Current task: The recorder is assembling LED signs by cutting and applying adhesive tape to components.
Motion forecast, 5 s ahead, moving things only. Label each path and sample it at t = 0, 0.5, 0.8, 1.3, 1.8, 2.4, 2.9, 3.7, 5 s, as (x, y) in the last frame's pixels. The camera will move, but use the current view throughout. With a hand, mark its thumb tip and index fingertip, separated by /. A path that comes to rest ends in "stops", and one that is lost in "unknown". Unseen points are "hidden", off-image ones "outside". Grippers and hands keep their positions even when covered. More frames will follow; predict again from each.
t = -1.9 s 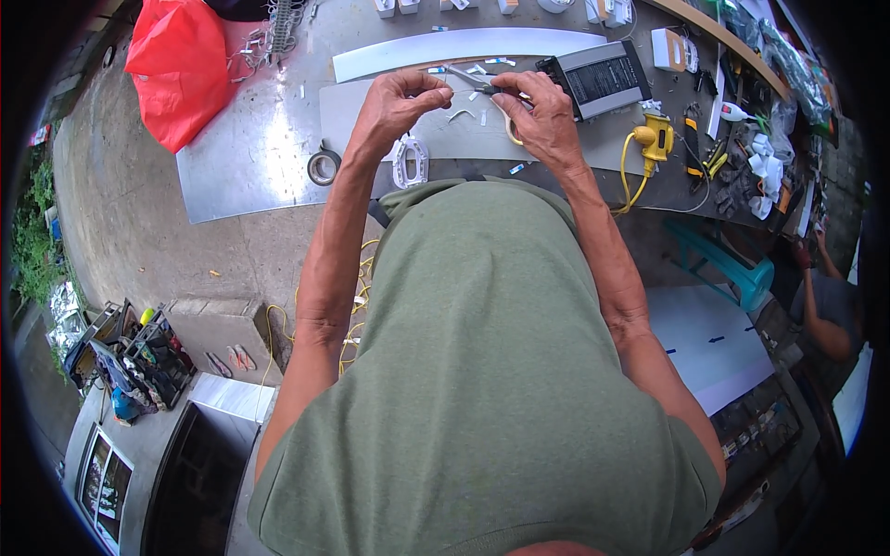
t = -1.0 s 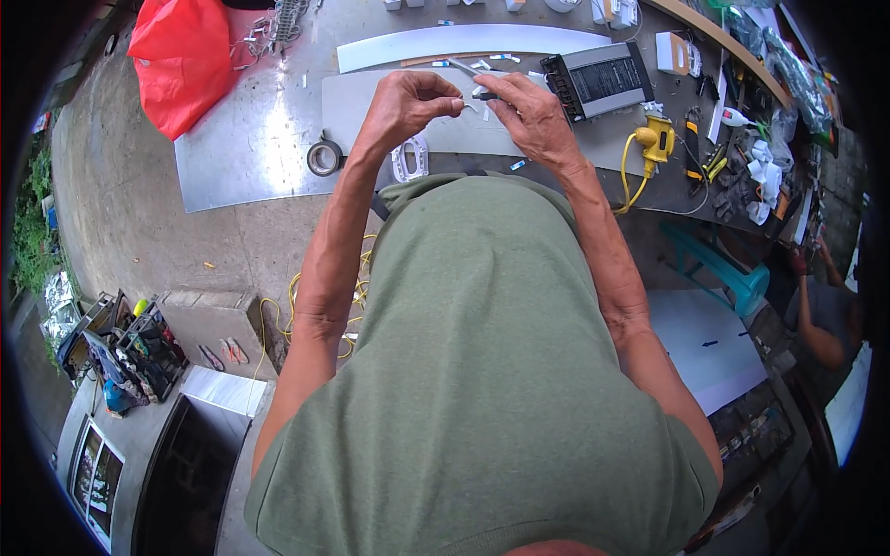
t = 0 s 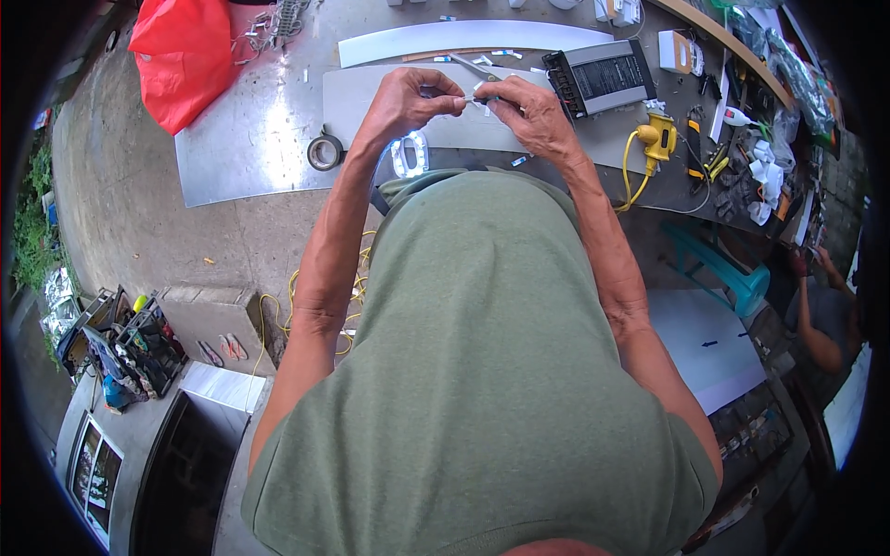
white LED letter O with wire: (409, 154) (409, 153) (408, 153) (411, 149) (422, 136) (485, 87) (493, 97) (515, 64) outside
red and black test leads with clips: (480, 100) (478, 101) (496, 93) (536, 78) stops
left hand: (464, 105)/(459, 99) (460, 103)/(454, 96) (444, 87)/(438, 78) (410, 131)/(391, 125) (413, 116)/(403, 119) (439, 41)/(454, 62) (448, 64)/(468, 71) (487, 49)/(480, 46) (438, 89)/(435, 64)
right hand: (492, 106)/(480, 94) (489, 104)/(476, 92) (500, 100)/(491, 74) (486, 127)/(483, 120) (442, 152)/(441, 136) (507, 87)/(506, 78) (517, 96)/(516, 85) (544, 66)/(545, 53) outside

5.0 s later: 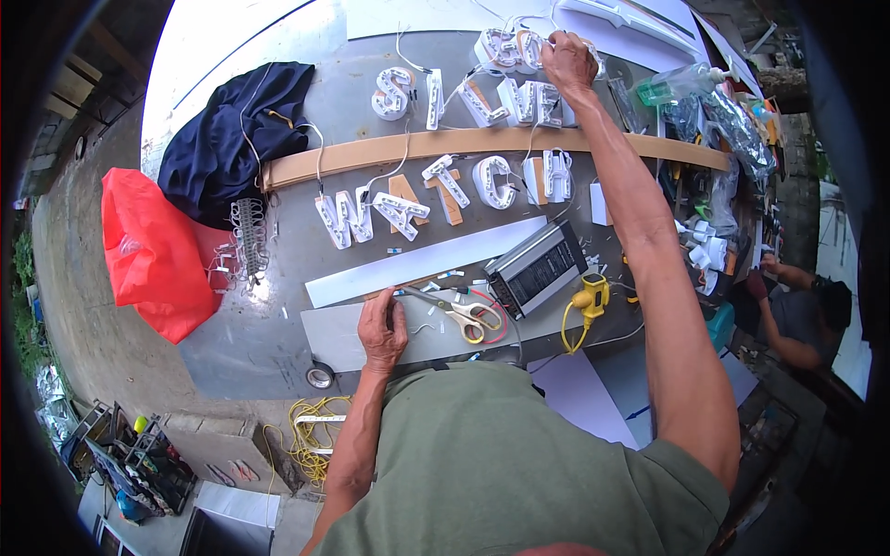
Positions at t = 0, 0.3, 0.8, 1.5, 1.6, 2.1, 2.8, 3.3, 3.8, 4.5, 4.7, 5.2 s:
white LED letter G with wire: (494, 49) (494, 49) (490, 47) (491, 46) (492, 46) (501, 42) (498, 48) (524, 20) (521, 33) (399, 370) stops
left hand: (398, 305)/(392, 287) (397, 306)/(392, 288) (398, 304)/(393, 287) (399, 306)/(395, 289) (398, 306)/(396, 289) (398, 304)/(396, 287) (398, 304)/(396, 288) (398, 304)/(396, 289) (389, 304)/(388, 294) (396, 313)/(379, 292) (417, 293)/(404, 274) (419, 300)/(414, 294)
right hand: (541, 44)/(547, 43) (495, 55)/(502, 41) (497, 54)/(495, 44) (493, 56)/(496, 40) (494, 59)/(496, 38) (518, 50)/(509, 25) (525, 65)/(505, 39) (530, 44)/(527, 23) (523, 64)/(514, 20) (418, 356)/(403, 346) (413, 354)/(395, 344) (448, 320)/(454, 301)

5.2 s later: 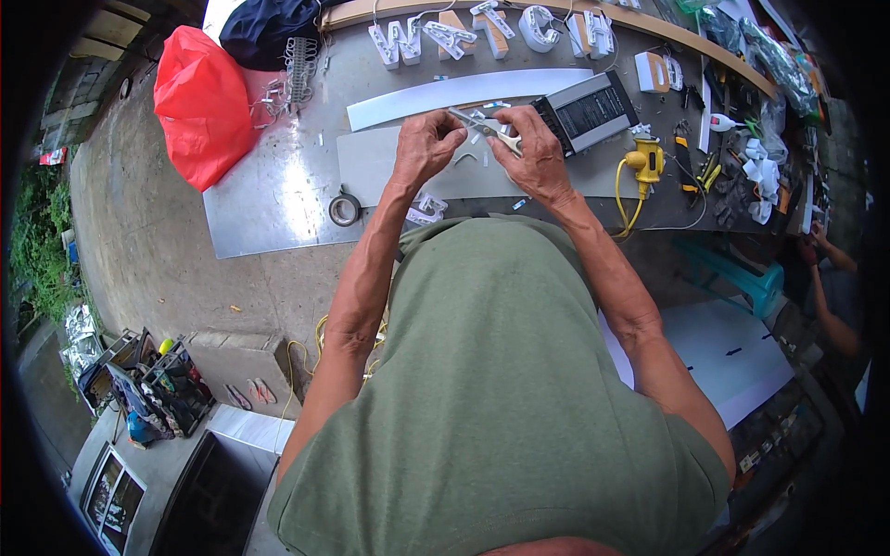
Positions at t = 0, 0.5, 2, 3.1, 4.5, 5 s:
left hand: (462, 133)/(458, 131) (480, 154)/(476, 145) (488, 160)/(483, 152) (484, 153)/(475, 153) (470, 142)/(465, 144) (475, 152)/(472, 148)
right hand: (491, 143)/(498, 121) (491, 154)/(496, 147) (505, 145)/(503, 157) (502, 134)/(504, 139) (482, 149)/(488, 137) (481, 149)/(490, 148)

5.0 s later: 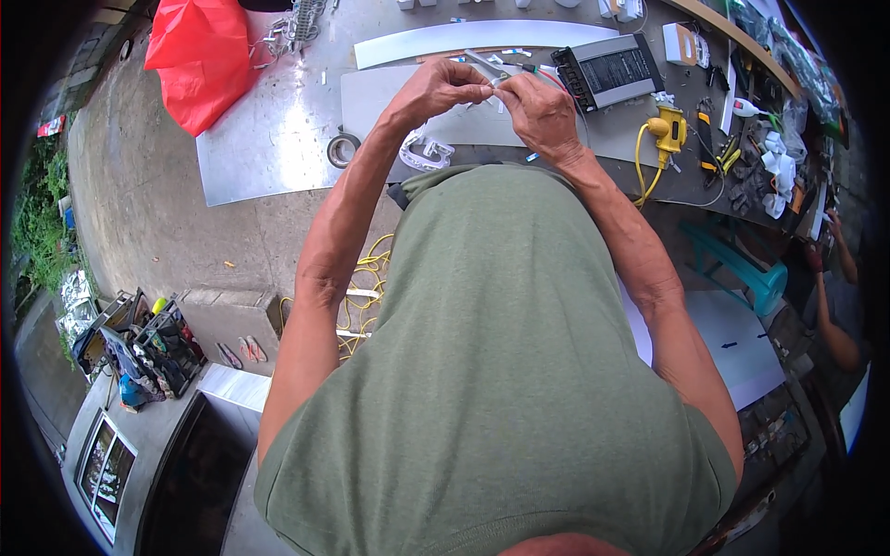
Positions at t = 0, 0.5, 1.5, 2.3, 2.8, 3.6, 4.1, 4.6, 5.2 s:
red and black test leads with clips: (541, 72) (541, 72) (529, 61) (511, 82) (510, 84) (507, 87) (504, 89) stops
left hand: (492, 95)/(488, 93) (495, 101)/(492, 95) (467, 79)/(464, 76) (475, 81)/(467, 79) (477, 85)/(470, 82) (485, 94)/(479, 89) stops
right hand: (498, 92)/(508, 92) (503, 103)/(504, 112) (541, 71)/(535, 63) (519, 96)/(518, 77) (517, 97)/(515, 79) (516, 99)/(512, 82) (513, 99)/(513, 70) (507, 104)/(496, 77) (506, 103)/(492, 83)

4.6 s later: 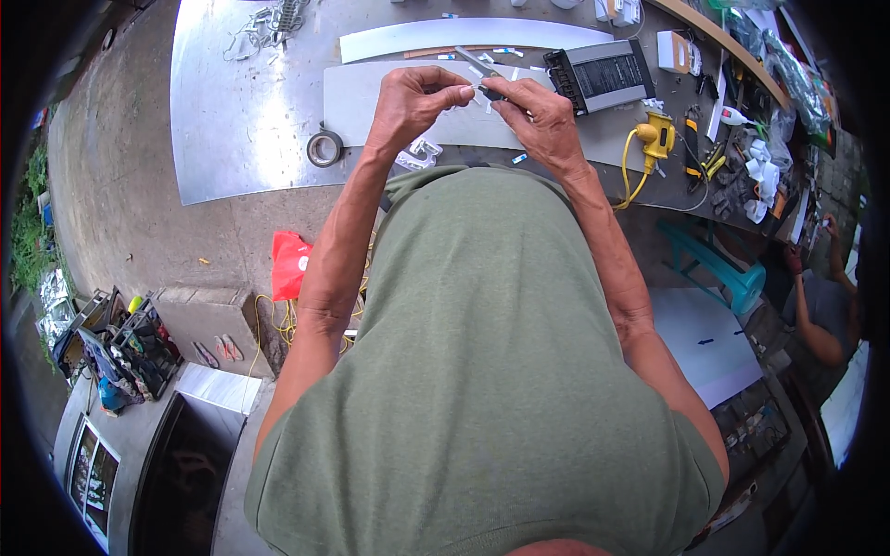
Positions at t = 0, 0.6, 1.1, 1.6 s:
red and black test leads with clips: (491, 93) (488, 94) (520, 85) (510, 87)
left hand: (473, 92)/(467, 85) (471, 92)/(465, 86) (476, 82)/(470, 74) (395, 137)/(381, 120)
right hand: (497, 106)/(487, 77) (496, 105)/(482, 83) (524, 95)/(521, 66) (515, 96)/(512, 84)

